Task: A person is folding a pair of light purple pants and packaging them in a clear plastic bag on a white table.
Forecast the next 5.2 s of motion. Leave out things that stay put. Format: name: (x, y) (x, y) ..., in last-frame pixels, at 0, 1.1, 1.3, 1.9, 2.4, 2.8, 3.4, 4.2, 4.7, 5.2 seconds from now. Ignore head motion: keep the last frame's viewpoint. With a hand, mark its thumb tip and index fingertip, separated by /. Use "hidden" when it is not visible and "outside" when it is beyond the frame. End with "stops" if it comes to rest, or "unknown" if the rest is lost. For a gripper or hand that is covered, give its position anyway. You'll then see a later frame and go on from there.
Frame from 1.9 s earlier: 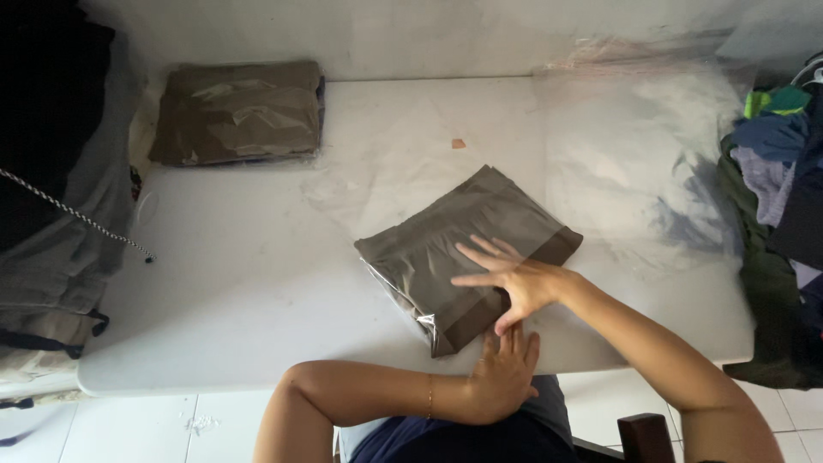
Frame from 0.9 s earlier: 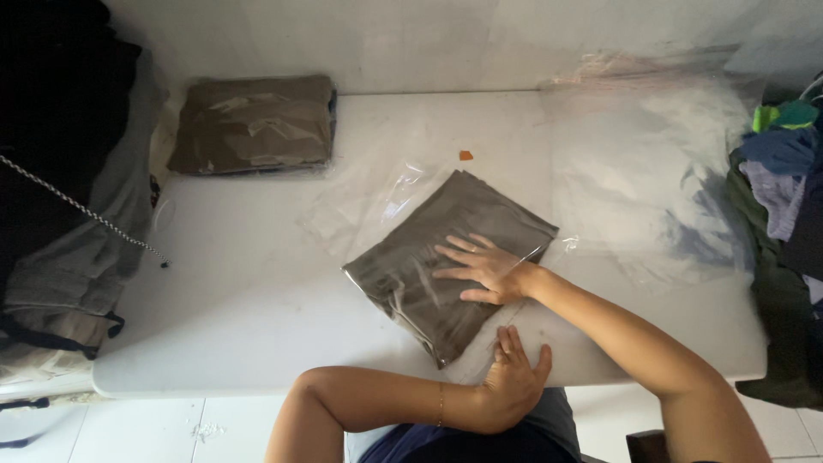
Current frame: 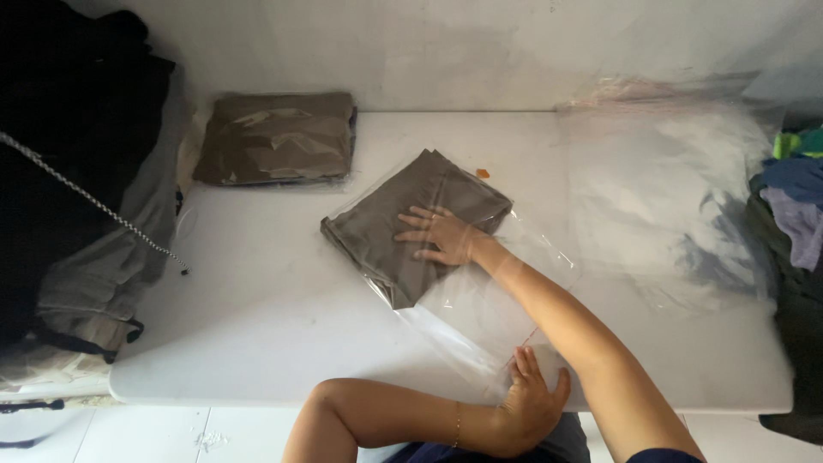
folded gray-brown pants: (414, 226) (429, 224) (429, 225) (424, 228) (433, 225) (432, 226) (437, 227) (485, 297) (484, 300) (482, 285)
clear plastic bag: (453, 264) (467, 262) (467, 262) (464, 265) (469, 265) (468, 264) (478, 262) (543, 295) (542, 298) (533, 300)
left hand: (550, 392)/(563, 369) (559, 396)/(573, 373) (559, 397)/(574, 374) (558, 401)/(576, 377) (554, 398)/(575, 376) (564, 406)/(581, 378) (481, 255)/(460, 223) (495, 296)/(488, 262) (408, 352)/(447, 333) (401, 273)/(400, 297)
right hand: (413, 256)/(395, 239) (417, 277)/(408, 233) (415, 278)/(382, 257) (435, 248)/(429, 216) (462, 226)/(473, 194) (434, 275)/(424, 240) (541, 353)/(536, 359) (533, 419)/(500, 345) (564, 365)/(533, 339) (612, 315)/(557, 290)

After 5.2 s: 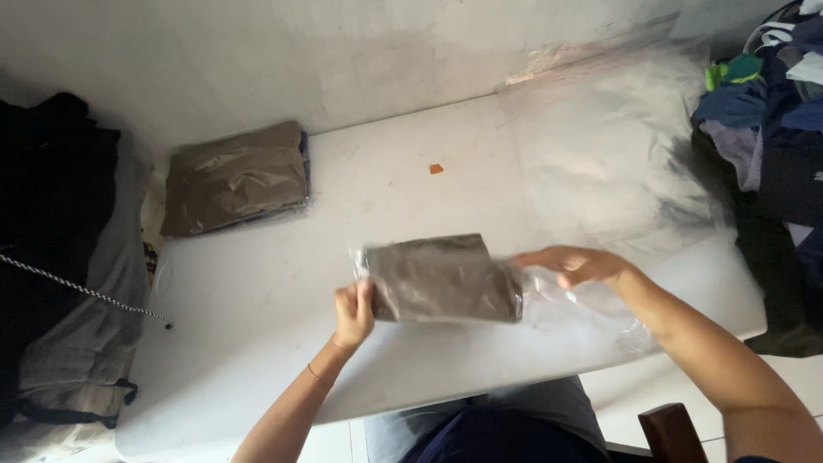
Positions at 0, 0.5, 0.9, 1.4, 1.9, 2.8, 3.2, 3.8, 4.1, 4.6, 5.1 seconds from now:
folded gray-brown pants: (441, 279) (435, 261) (413, 257) (412, 273) (418, 270) (422, 267) stops
clear plastic bag: (491, 283) (463, 258) (458, 250) (470, 272) (473, 267) (473, 262) (469, 256) (474, 258) stops
left hand: (366, 284)/(372, 307) (379, 231)/(378, 231) (392, 267)/(366, 255) (365, 279)/(332, 246) (414, 260)/(399, 233) (453, 256)/(434, 225) (453, 252)/(433, 222) (451, 252)/(429, 223) (445, 252)/(426, 219) (480, 270)/(478, 234) (492, 286)/(490, 258)
right hand: (558, 282)/(510, 269) (496, 241)/(489, 216) (596, 155)/(526, 180) (552, 197)/(566, 189) (558, 210)/(563, 222) (488, 208)/(480, 201) (466, 192)/(468, 190) (509, 273)/(499, 258) (556, 269)/(543, 249) (489, 359)/(471, 310) (511, 360)/(516, 342)

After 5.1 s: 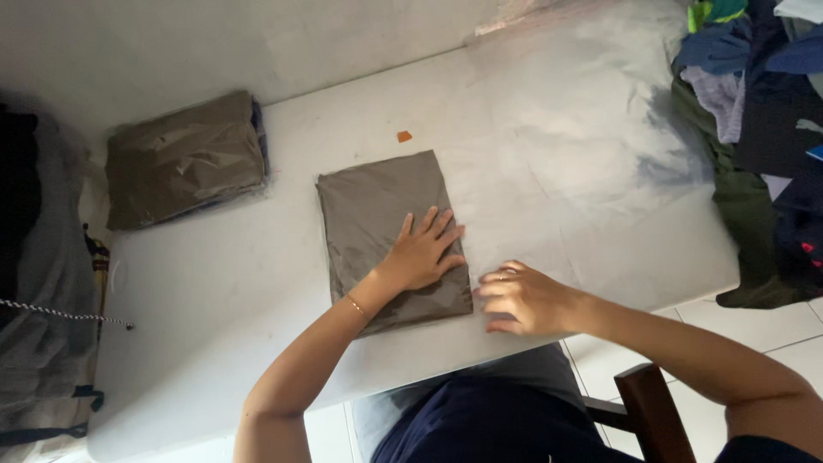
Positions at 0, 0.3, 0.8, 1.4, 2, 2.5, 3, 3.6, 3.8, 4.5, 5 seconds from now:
folded gray-brown pants: (392, 239) (398, 250) (455, 289) (433, 234) (458, 280) (429, 231) (433, 237) (427, 234) (425, 229) (419, 225) (415, 212)
clear plastic bag: (450, 230) (452, 237) (437, 245) (430, 219) (459, 303) (436, 260) (443, 283) (437, 284) (437, 279) (431, 271) (428, 261)
left hand: (465, 259)/(463, 230) (433, 176)/(427, 152) (351, 243)/(327, 251) (321, 196)/(321, 194) (371, 351)/(392, 343) (350, 340)/(363, 325) (338, 201)/(344, 233) (352, 204)/(326, 200) (348, 235)/(315, 221) (358, 291)/(344, 296) (356, 288)/(349, 300)
right hand: (487, 334)/(492, 315) (473, 323)/(456, 318) (518, 206)/(524, 202) (493, 146)/(501, 142) (553, 289)/(549, 290) (535, 259)/(532, 258) (516, 185)/(519, 176) (478, 186)/(495, 161) (488, 207)/(506, 181) (505, 250)/(516, 244) (501, 238)/(508, 228)

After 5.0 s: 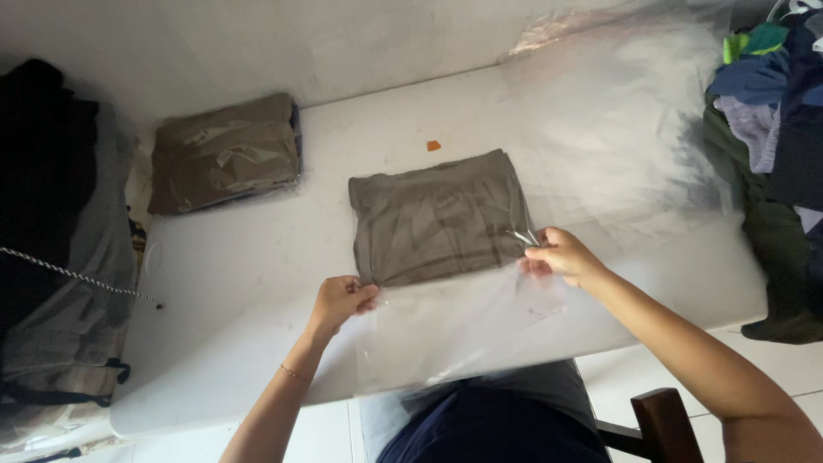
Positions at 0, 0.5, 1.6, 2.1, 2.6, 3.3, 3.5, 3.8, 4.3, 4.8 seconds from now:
folded gray-brown pants: (440, 219) (443, 220) (443, 220) (441, 222) (439, 221) (439, 218) (438, 217) (439, 217) (439, 216) (454, 210)
clear plastic bag: (449, 268) (451, 270) (445, 229) (441, 223) (439, 222) (439, 218) (439, 217) (439, 217) (440, 215) (455, 208)
left hand: (377, 288)/(368, 298) (337, 283)/(335, 272) (362, 261)/(363, 259) (349, 227)/(355, 230) (354, 229)/(348, 236) (422, 247)/(418, 208) (423, 250)/(419, 212) (392, 231)/(393, 213) (357, 257)/(365, 236) (356, 221)/(359, 221)
right hand: (523, 251)/(530, 242) (555, 248)/(553, 221) (524, 219)/(527, 221) (524, 197)/(526, 204) (523, 206)/(535, 212) (478, 225)/(474, 191) (477, 227)/(473, 194) (480, 227)/(483, 195) (533, 225)/(509, 221) (554, 203)/(533, 200)

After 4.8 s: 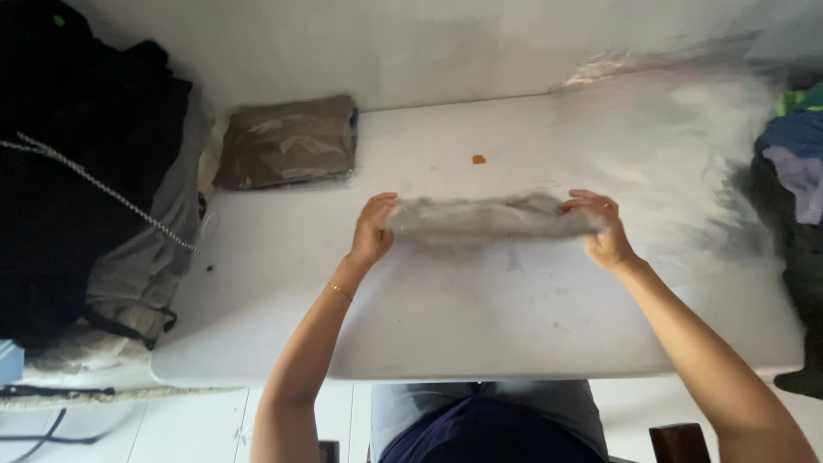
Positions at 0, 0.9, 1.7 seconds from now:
folded gray-brown pants: (492, 219) (483, 243) (344, 185)
clear plastic bag: (492, 219) (483, 243) (344, 185)
left hand: (399, 217)/(402, 217) (404, 237)/(384, 226) (318, 237)/(269, 200)
right hand: (590, 225)/(570, 219) (548, 227)/(573, 209) (389, 217)/(404, 174)

